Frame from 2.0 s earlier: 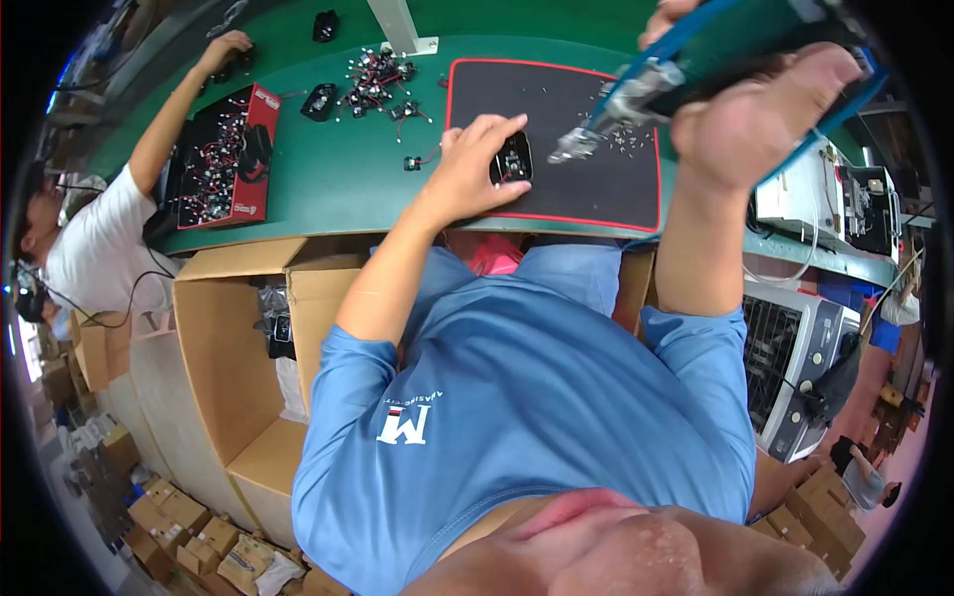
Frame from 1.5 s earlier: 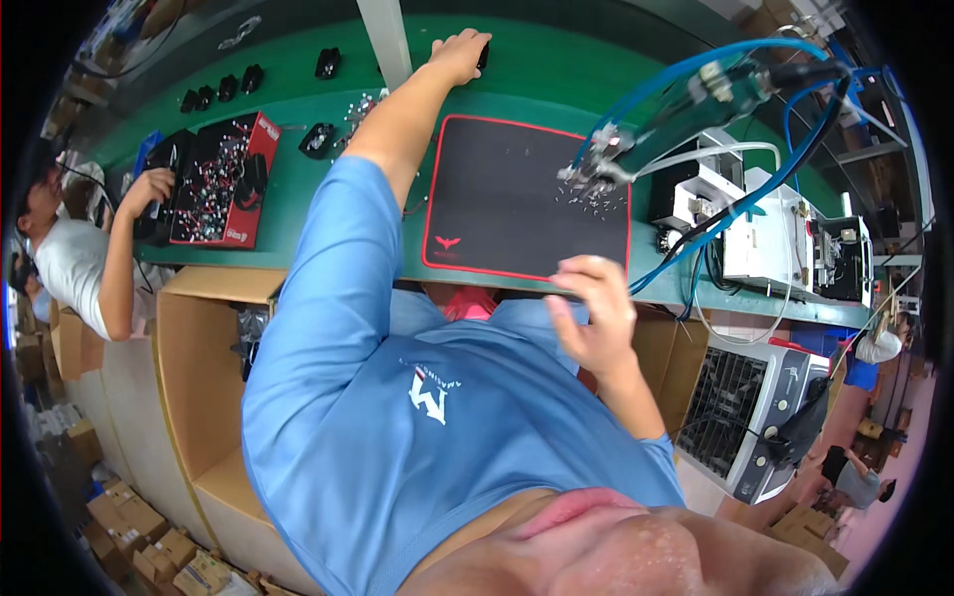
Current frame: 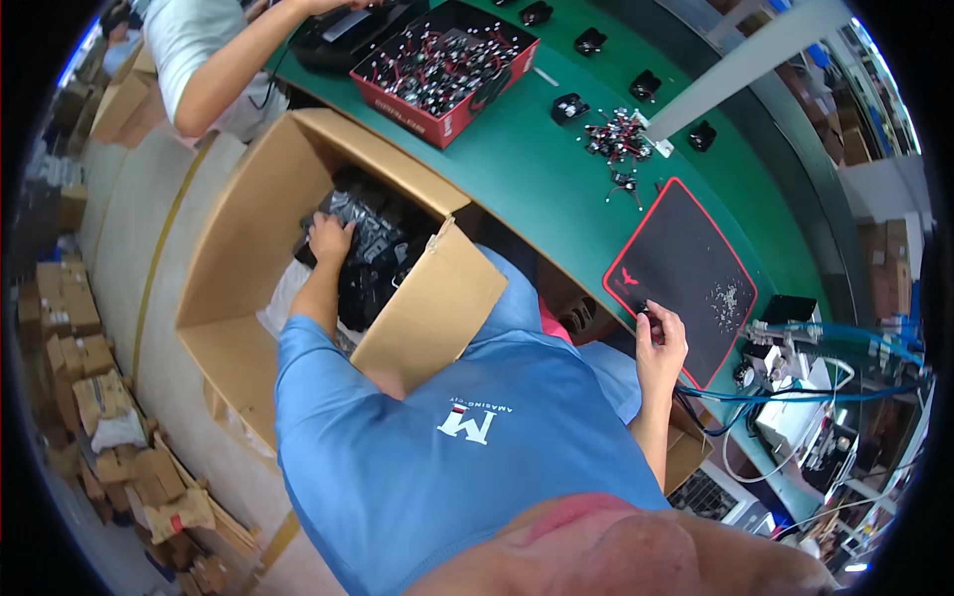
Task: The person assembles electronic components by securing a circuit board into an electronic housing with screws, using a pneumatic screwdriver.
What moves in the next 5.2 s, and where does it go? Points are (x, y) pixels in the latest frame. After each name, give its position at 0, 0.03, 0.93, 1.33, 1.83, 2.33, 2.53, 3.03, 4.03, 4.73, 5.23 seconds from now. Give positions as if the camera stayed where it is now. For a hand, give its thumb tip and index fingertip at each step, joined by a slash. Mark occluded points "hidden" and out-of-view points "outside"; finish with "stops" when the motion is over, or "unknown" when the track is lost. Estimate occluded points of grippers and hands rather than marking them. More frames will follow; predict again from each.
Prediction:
green pneumatic screwdriver: (835, 337) (835, 337) (835, 337) (835, 337) (835, 337) (835, 337) (835, 337) (835, 337) (785, 319) (779, 319) (810, 329)
black plastic housing: hidden hidden (315, 185) (640, 281) (674, 286) (668, 294) stops
small wired circuit board: (645, 313) (647, 314) (660, 317) (660, 312) (670, 337) (679, 322) (671, 306) (663, 302) (656, 296) stops
left hand: (352, 227)/(338, 221) (351, 225)/(339, 222) (307, 185)/(305, 171) (620, 255)/(640, 265) (638, 306)/(678, 262) (641, 309)/(678, 272) (642, 308)/(680, 279) (641, 312)/(682, 285) (649, 315)/(656, 290) (650, 315)/(657, 289) (649, 315)/(673, 274)
right hand: (646, 318)/(653, 305) (644, 318)/(651, 305) (652, 315)/(663, 305) (652, 316)/(661, 307) (663, 338)/(670, 334) (672, 327)/(678, 323) (662, 313)/(668, 307) (656, 311)/(660, 303) (828, 366)/(805, 277) (801, 358)/(784, 282) (861, 390)/(836, 283)

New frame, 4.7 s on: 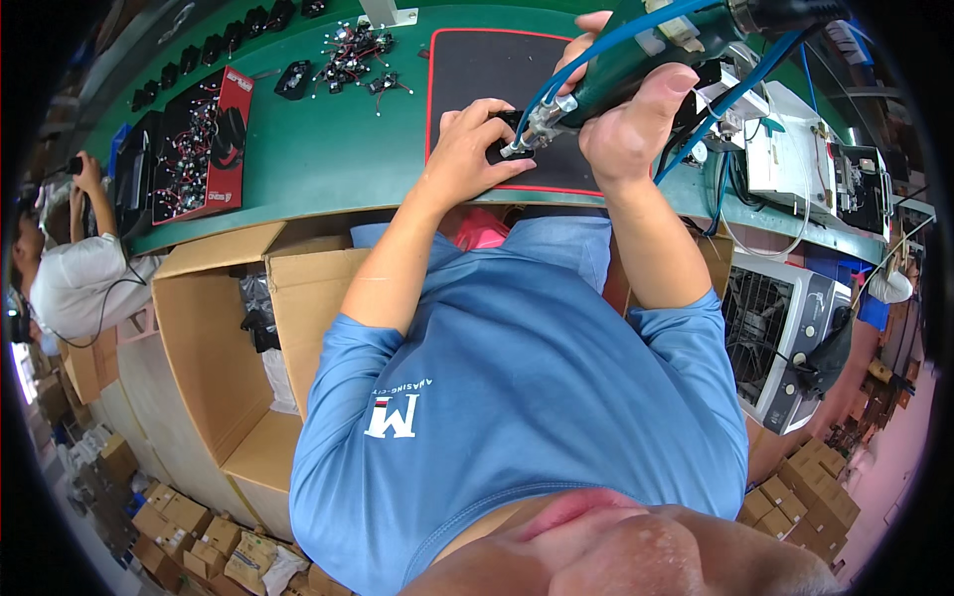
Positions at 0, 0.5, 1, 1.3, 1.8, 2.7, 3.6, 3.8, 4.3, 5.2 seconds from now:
green pneumatic screwdriver: (626, 63) (653, 37) (594, 48) (578, 36) (735, 2) stops
black plastic housing: (508, 139) (507, 139) (509, 146) (511, 138) outside outside outside outside outside hidden
black plastic housing: hidden hidden hidden hidden hidden hidden hidden hidden (244, 302) (504, 142)
small wired circuit board: hidden hidden hidden hidden hidden (392, 82) (534, 140) (517, 155) (517, 162) (555, 168)
left hand: (527, 168)/(509, 139) (525, 168)/(510, 113) (526, 174)/(511, 117) (525, 171)/(510, 109) (481, 15)/outside (265, 322)/(261, 307) (315, 290)/(299, 280) (320, 299)/(304, 293) (235, 300)/(243, 296) (486, 112)/(481, 86)
right hand: (695, 86)/(593, 17) (828, 73)/outside (667, 63)/(563, 8) (639, 34)/outside (710, 151)/(788, 124) (408, 83)/(388, 74) (541, 143)/(532, 130) (522, 159)/(523, 143) (507, 173)/(519, 155) (556, 188)/(568, 153)

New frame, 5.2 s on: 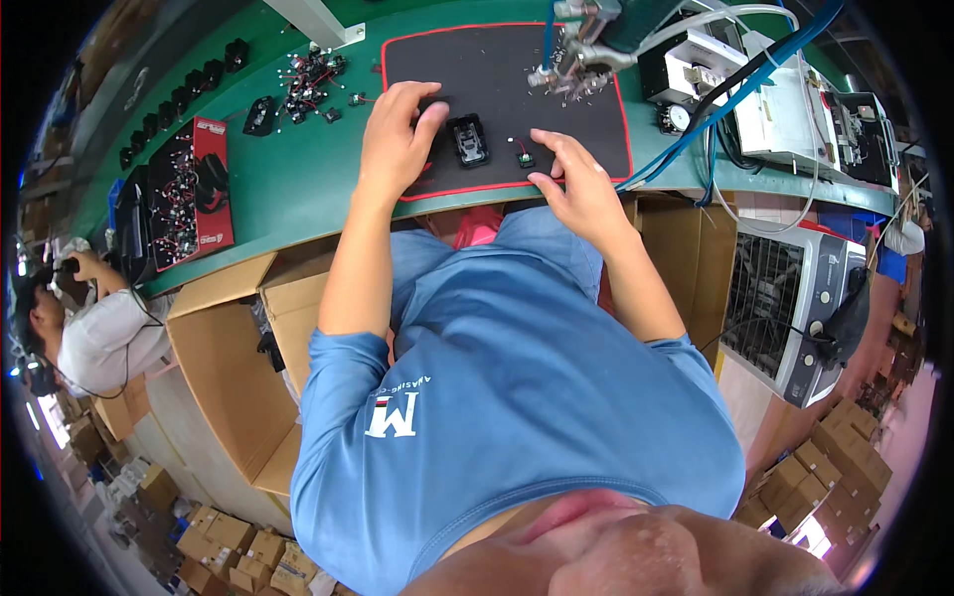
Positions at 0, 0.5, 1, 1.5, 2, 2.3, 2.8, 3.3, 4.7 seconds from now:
green pneumatic screwdriver: (626, 27) (626, 27) (626, 27) (626, 27) (626, 27) outside (545, 34) (546, 30) (547, 19)
small wired circuit board: (525, 158) (523, 155) (512, 156) (486, 150) (479, 141) stops
left hand: (445, 113)/(436, 87) (490, 170)/(479, 101) (496, 171)/(484, 105) (490, 166)/(485, 109) (497, 168)/(478, 106) (495, 165)/(473, 127) (499, 166)/(473, 143) (498, 164)/(471, 143) (496, 162)/(470, 133)
right hand: (530, 177)/(536, 140) (540, 166)/(536, 131) (521, 160)/(518, 153) (494, 158)/(495, 152) (589, 17)/outside unknown

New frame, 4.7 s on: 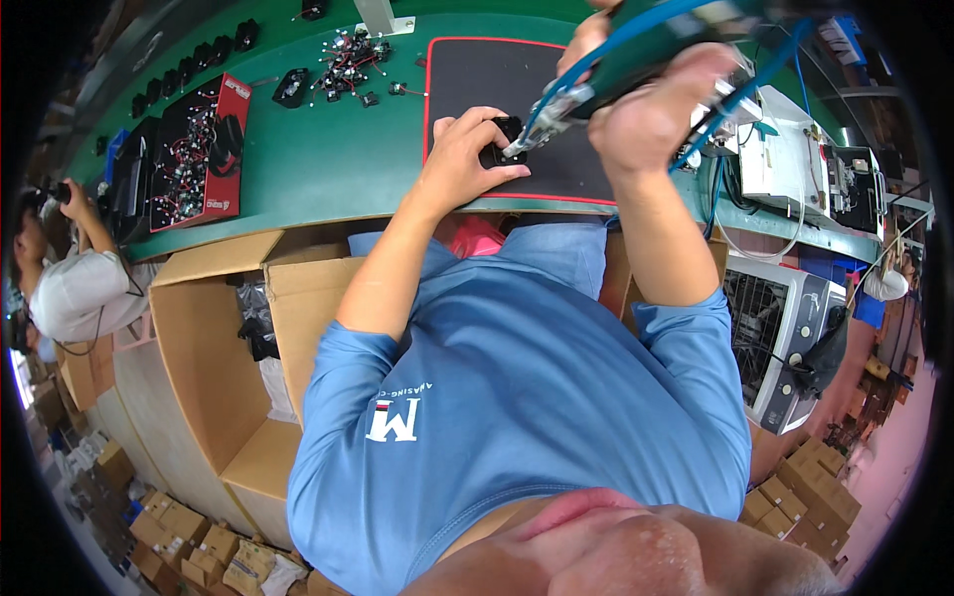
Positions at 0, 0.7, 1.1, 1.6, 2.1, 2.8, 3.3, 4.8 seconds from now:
green pneumatic screwdriver: (634, 57) (600, 52) (602, 52) (599, 54) (600, 58) (624, 54) (634, 52) (595, 60)
left hand: (522, 175)/(503, 143) (526, 182)/(504, 122) (524, 182)/(501, 122) (523, 178)/(500, 120) (522, 179)/(499, 119) (510, 163)/(507, 142) (506, 158)/(507, 148) (523, 183)/(508, 121)
right hand: (734, 70)/outside (676, 67)/outside (672, 72)/outside (678, 75)/outside (674, 84)/(583, 3) (754, 91)/outside (734, 84)/(585, 1) (674, 73)/(557, 9)

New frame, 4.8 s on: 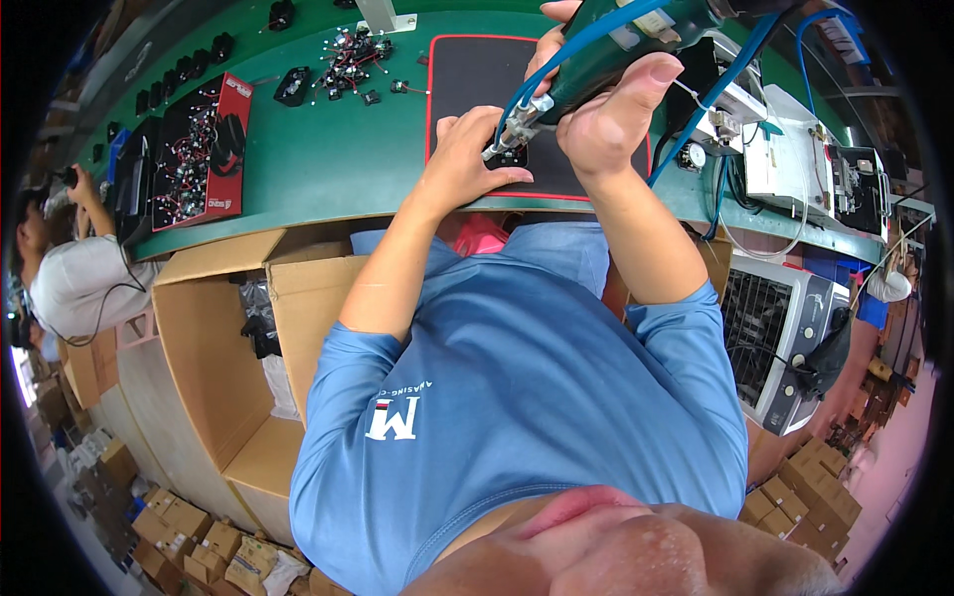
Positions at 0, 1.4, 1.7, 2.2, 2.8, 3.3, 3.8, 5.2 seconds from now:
green pneumatic screwdriver: (599, 60) outside stops
black plastic housing: (505, 149) outside outside stops
black plastic housing: hidden hidden hidden hidden hidden hidden (222, 314) (508, 156)
small wired circuit board: (398, 86) (398, 86) (398, 86) (412, 83) (512, 159) (521, 170) (544, 169) (513, 167)
left hand: (527, 183)/(512, 119) (460, 0)/outside outside (241, 339)/(230, 326) (264, 308)/(236, 321) (277, 316)/(257, 305) (225, 317)/(209, 303) (513, 187)/(516, 124)
right hand: (679, 73)/(561, 7) (672, 147)/(702, 116) (525, 186)/(524, 169) (422, 86)/(411, 77) (524, 164)/(513, 149) (520, 172)/(515, 155) (533, 174)/(535, 157) (518, 177)/(518, 164)

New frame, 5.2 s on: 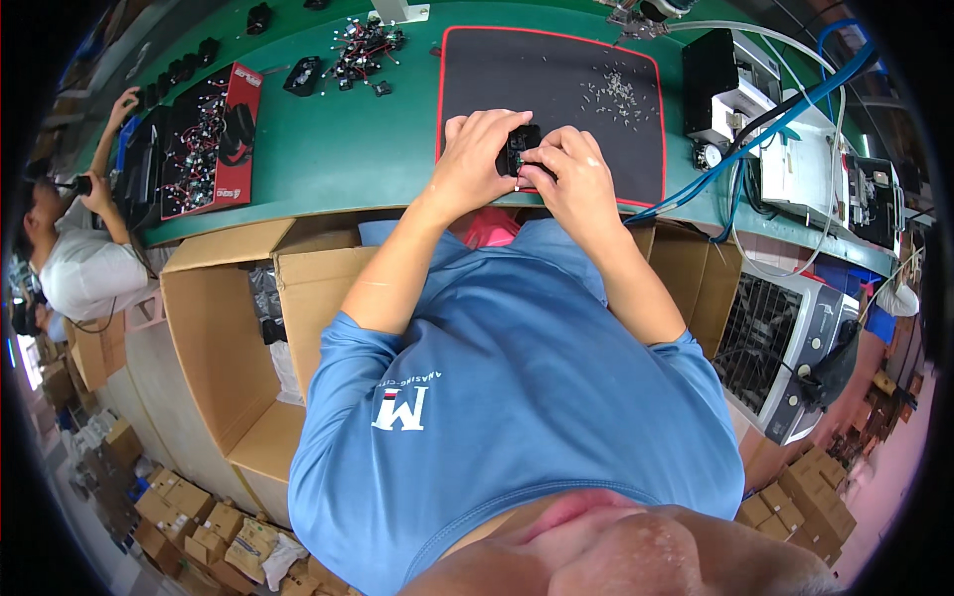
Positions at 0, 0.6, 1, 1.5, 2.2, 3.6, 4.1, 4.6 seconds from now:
green pneumatic screwdriver: (648, 10) (648, 10) (668, 66) (618, 75) (691, 53) (755, 29) outside outside
black plastic housing: (520, 149) (514, 141) (514, 142) (516, 145) (513, 143) (512, 82) outside outside
left hand: (524, 180)/(529, 117) (530, 175)/(519, 109) (531, 176)/(514, 146) (531, 177)/(512, 148) (531, 175)/(518, 116) (522, 113)/(519, 49) outside (251, 270)/(243, 243)
right hand: (529, 171)/(529, 158) (770, 87)/(797, 70) (827, 100)/outside (698, 105)/(590, 22) (866, 122)/outside (823, 46)/outside (584, 192)/(592, 159) (395, 97)/(399, 74)

